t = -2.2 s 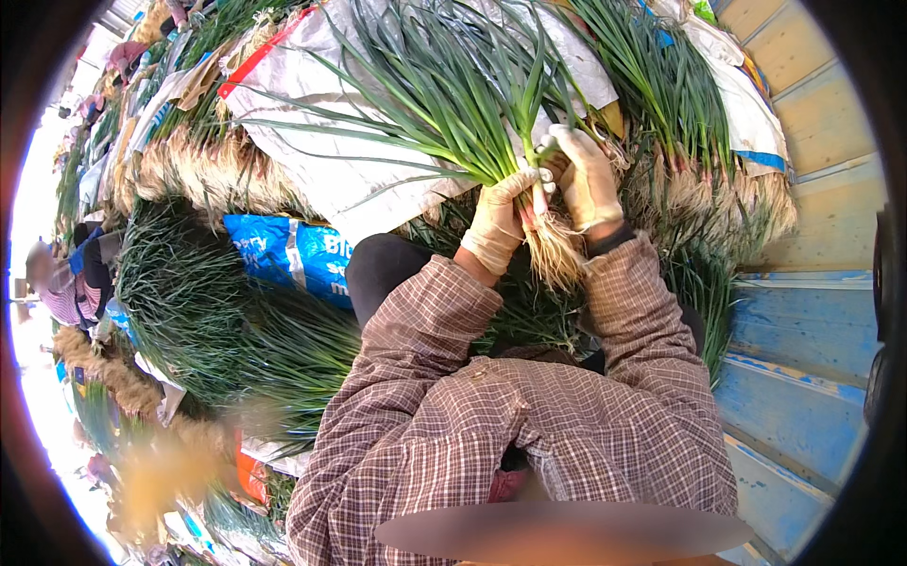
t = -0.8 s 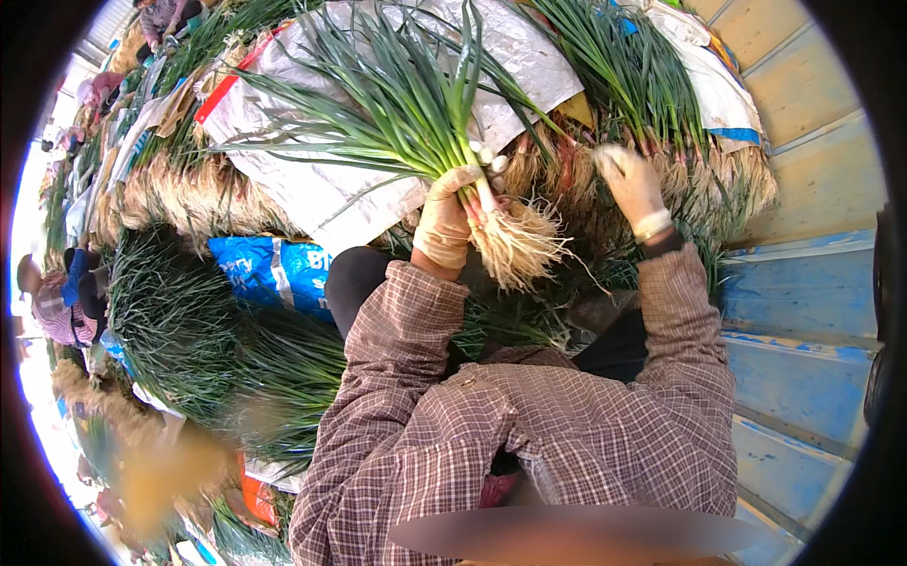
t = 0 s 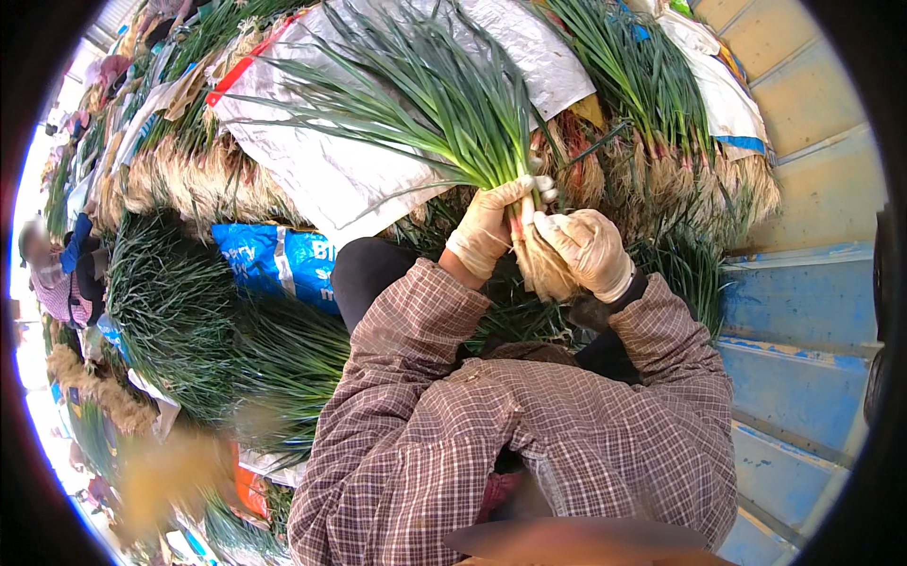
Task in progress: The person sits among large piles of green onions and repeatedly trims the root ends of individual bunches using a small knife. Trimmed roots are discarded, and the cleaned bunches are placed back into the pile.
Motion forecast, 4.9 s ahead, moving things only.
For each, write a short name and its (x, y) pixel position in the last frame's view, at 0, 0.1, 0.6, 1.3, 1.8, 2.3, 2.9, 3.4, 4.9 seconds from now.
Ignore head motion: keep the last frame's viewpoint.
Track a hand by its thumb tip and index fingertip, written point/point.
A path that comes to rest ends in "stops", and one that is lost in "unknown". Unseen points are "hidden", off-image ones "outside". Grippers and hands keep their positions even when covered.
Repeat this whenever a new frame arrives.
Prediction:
large bunch of green onions: (475, 134) (462, 131) (468, 148) (483, 161) (456, 183) (358, 199) (252, 401) (315, 390) hidden
left hand: (528, 181)/(538, 164) (518, 176)/(529, 166) (520, 202)/(528, 192) (536, 223)/(543, 229) (494, 234)/(508, 235) (472, 259)/(483, 266) (283, 393)/(285, 383) (362, 390)/(369, 391) (300, 231)/(286, 175)
right hand: (558, 237)/(541, 222) (576, 215)/(560, 199) (530, 157)/(521, 156) (557, 224)/(551, 209) (468, 284)/(470, 284) (501, 319)/(487, 260) (525, 265)/(524, 276) (497, 216)/(486, 180) (541, 110)/(533, 78)

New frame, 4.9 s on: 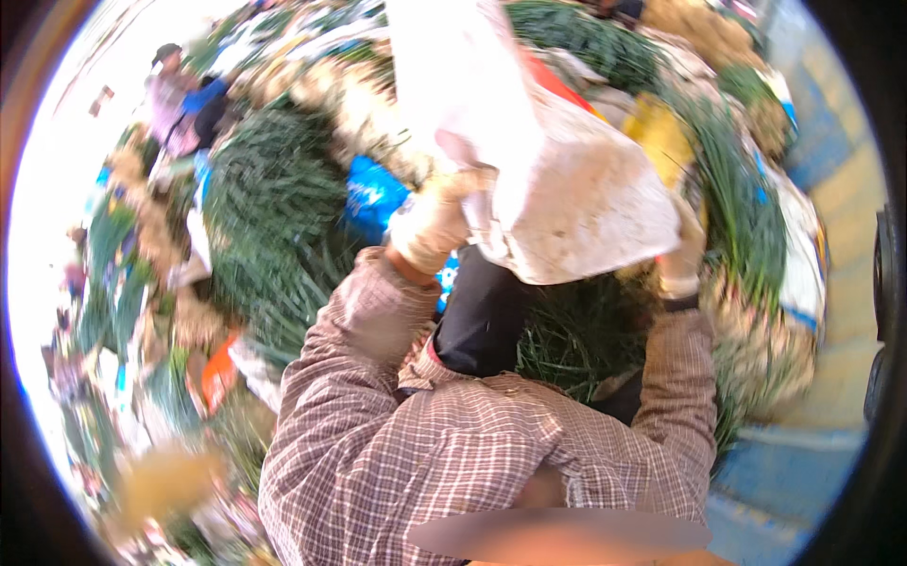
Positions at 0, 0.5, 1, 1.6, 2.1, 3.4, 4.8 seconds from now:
white woven sack with red edge: (546, 163) (535, 71) (385, 33) (361, 72) stops
greyish white woven sack: hidden hidden (526, 73) (540, 86) (541, 93) (615, 90) (660, 156)
heap of untrimmed green onions: hidden hidden (481, 69) (481, 69) (493, 66) (538, 81) (714, 210)
left hand: (493, 181)/(496, 144) (441, 97)/(448, 74) (362, 52)/(356, 53) (384, 49)/(395, 52) (462, 63)/(438, 48) (499, 71)/(487, 62) (630, 184)/(621, 173)
right hand: (669, 209)/(673, 184) (663, 31)/(664, 9) outside (558, 71)/(559, 53) (544, 54)/(548, 50) (648, 125)/(646, 114) (728, 257)/(747, 227)

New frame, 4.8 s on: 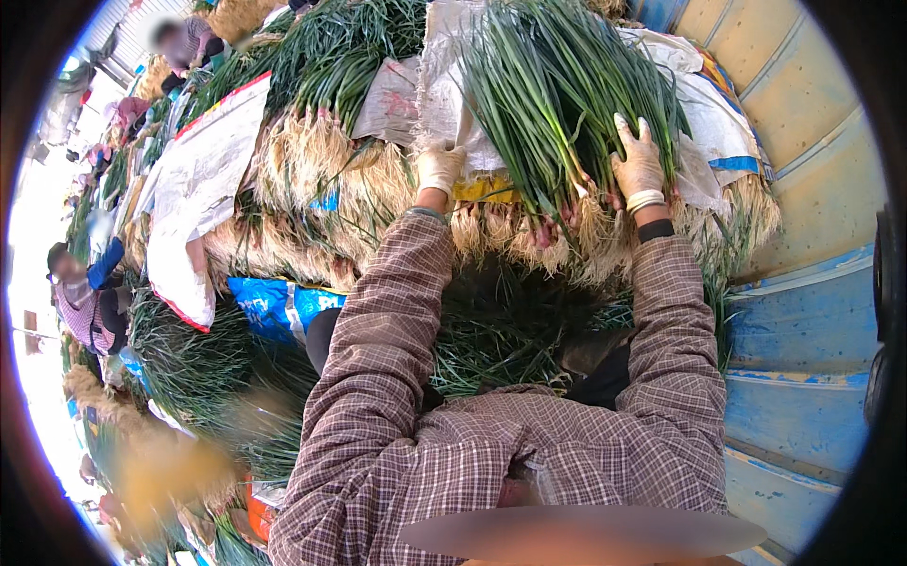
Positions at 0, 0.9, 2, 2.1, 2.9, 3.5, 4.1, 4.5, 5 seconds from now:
greyish white woven sack: (475, 106) (410, 141) (369, 211) stops
heap of untrimmed green onions: (570, 120) (520, 128) (481, 195) stops
small bunch of green onions: hidden hidden (470, 212) (473, 214) (462, 211) (461, 213) (469, 222) (493, 232) (470, 228)
left hand: (465, 150)/(452, 144) (457, 213)/(452, 201) (482, 243)/(499, 238) (486, 245)/(503, 242) (475, 241)/(492, 240) (474, 239)/(491, 239) (505, 247)/(503, 245) (507, 258)/(521, 251) (491, 253)/(497, 253)
right hand: (616, 156)/(619, 114) (608, 79)/(611, 58) (560, 253)/(560, 250) (554, 249)/(552, 244) (576, 231)/(575, 218) (726, 352)/(732, 351) (538, 255)/(547, 256) (528, 235)/(513, 241) (545, 284)/(556, 284)

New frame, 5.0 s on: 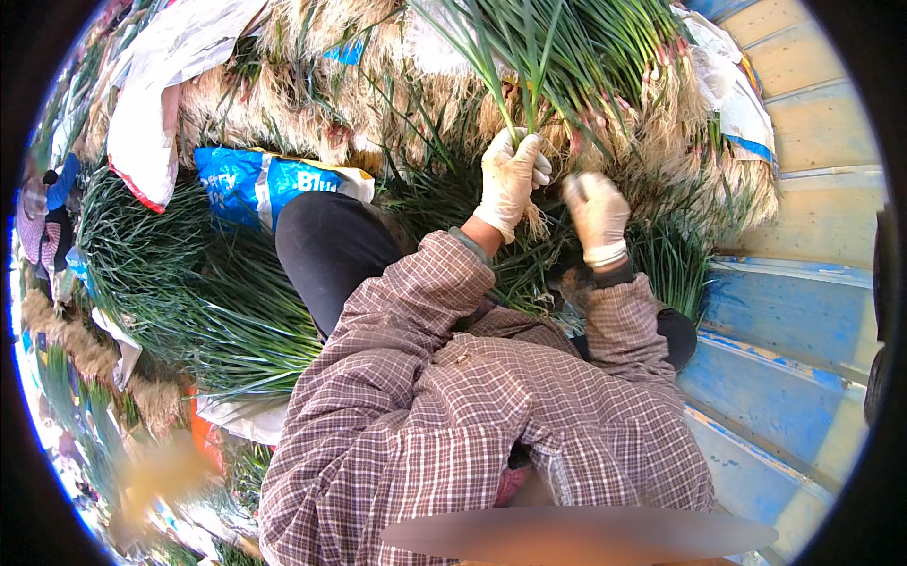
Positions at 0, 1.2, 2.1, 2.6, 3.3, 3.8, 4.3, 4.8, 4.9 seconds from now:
small bunch of green onions: (516, 106) (500, 118) (498, 108) (507, 114) (504, 122) (510, 122) (514, 125) (492, 118) (494, 117)
left hand: (534, 137)/(537, 139) (528, 143)/(539, 138) (521, 127)/(542, 130) (533, 141)/(548, 165) (543, 156)/(541, 155) (546, 161)/(549, 157) (550, 166)/(550, 160) (518, 145)/(522, 146) (522, 149)/(532, 145)
right hand: (572, 186)/(581, 191) (683, 254)/(684, 245) (578, 149)/(578, 141) (567, 142)/(550, 147) (567, 165)/(576, 161) (555, 145)/(549, 147) (551, 129)/(541, 127) (595, 212)/(587, 205) (579, 212)/(576, 201)

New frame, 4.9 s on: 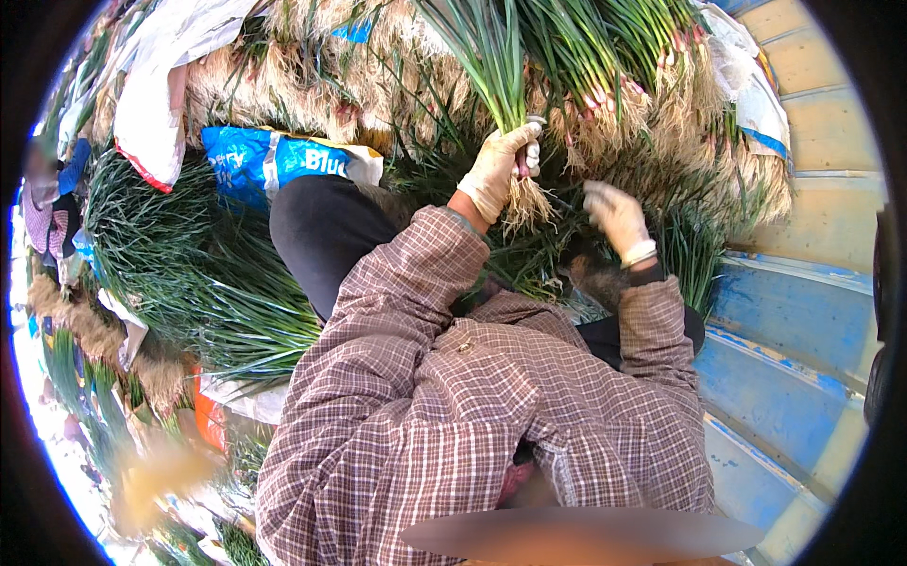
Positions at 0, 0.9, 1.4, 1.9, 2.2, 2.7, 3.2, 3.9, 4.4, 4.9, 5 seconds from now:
small bunch of green onions: (505, 96) (499, 90) (490, 93) (486, 85) (497, 88) (489, 85) (509, 92) (493, 94) (511, 99) stops
single thin green onion: hidden hidden hidden (645, 155) (708, 271) hidden hidden hidden hidden hidden hidden
left hand: (533, 129)/(543, 126) (530, 122)/(544, 120) (525, 123)/(538, 124) (520, 116)/(533, 118) (532, 121)/(544, 122) (530, 126)/(540, 126) (543, 128)/(548, 134) (523, 120)/(537, 122) (545, 128)/(554, 130) (528, 126)/(543, 129) (534, 129)/(547, 135)
right hand: (590, 196)/(587, 185) (697, 266)/(698, 256) (567, 143)/(573, 136) (681, 249)/(681, 247) (704, 297)/(707, 293) (584, 112)/(589, 107) (556, 116)/(559, 111) (587, 163)/(583, 149) (574, 158)/(580, 149) (713, 297)/(719, 302) (711, 297)/(714, 296)

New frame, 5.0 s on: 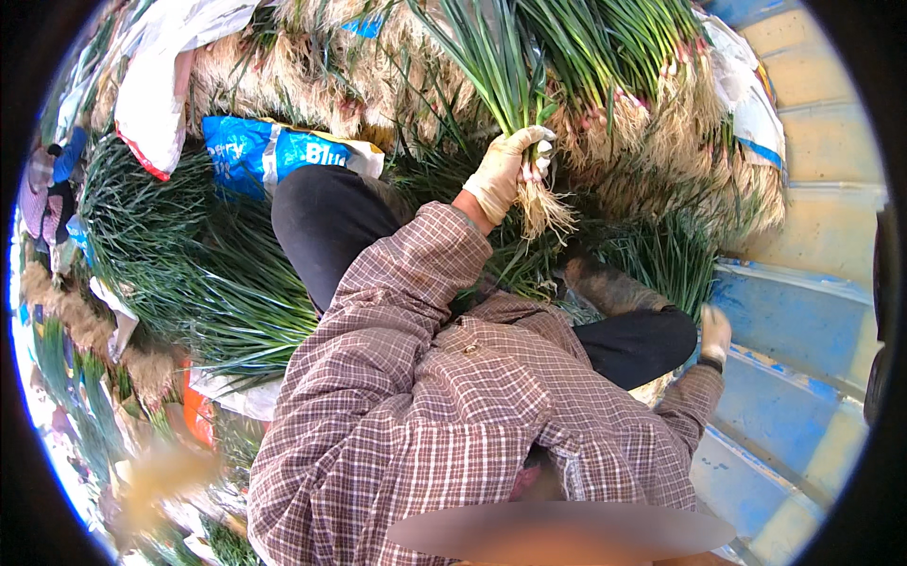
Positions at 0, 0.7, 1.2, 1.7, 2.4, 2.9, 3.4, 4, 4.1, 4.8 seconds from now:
small bunch of green onions: (514, 99) (524, 119) (507, 102) (502, 103) (525, 116) (503, 103) (493, 98) (507, 96) (515, 103) (502, 93)
left hand: (538, 131)/(550, 137) (550, 159)/(559, 169) (534, 137)/(549, 134) (534, 136)/(543, 136) (558, 161)/(556, 161) (536, 132)/(539, 140) (531, 132)/(539, 132) (529, 119)/(542, 121) (541, 131)/(548, 133) (534, 126)/(542, 121)
right hand: (704, 302)/(707, 301) (569, 135)/(562, 136) (593, 242)/(592, 231) (563, 171)/(570, 162) (561, 132)/(560, 125) (606, 224)/(597, 221) (579, 130)/(588, 128) (604, 127)/(605, 123) (580, 128)/(579, 122) (604, 187)/(599, 176)

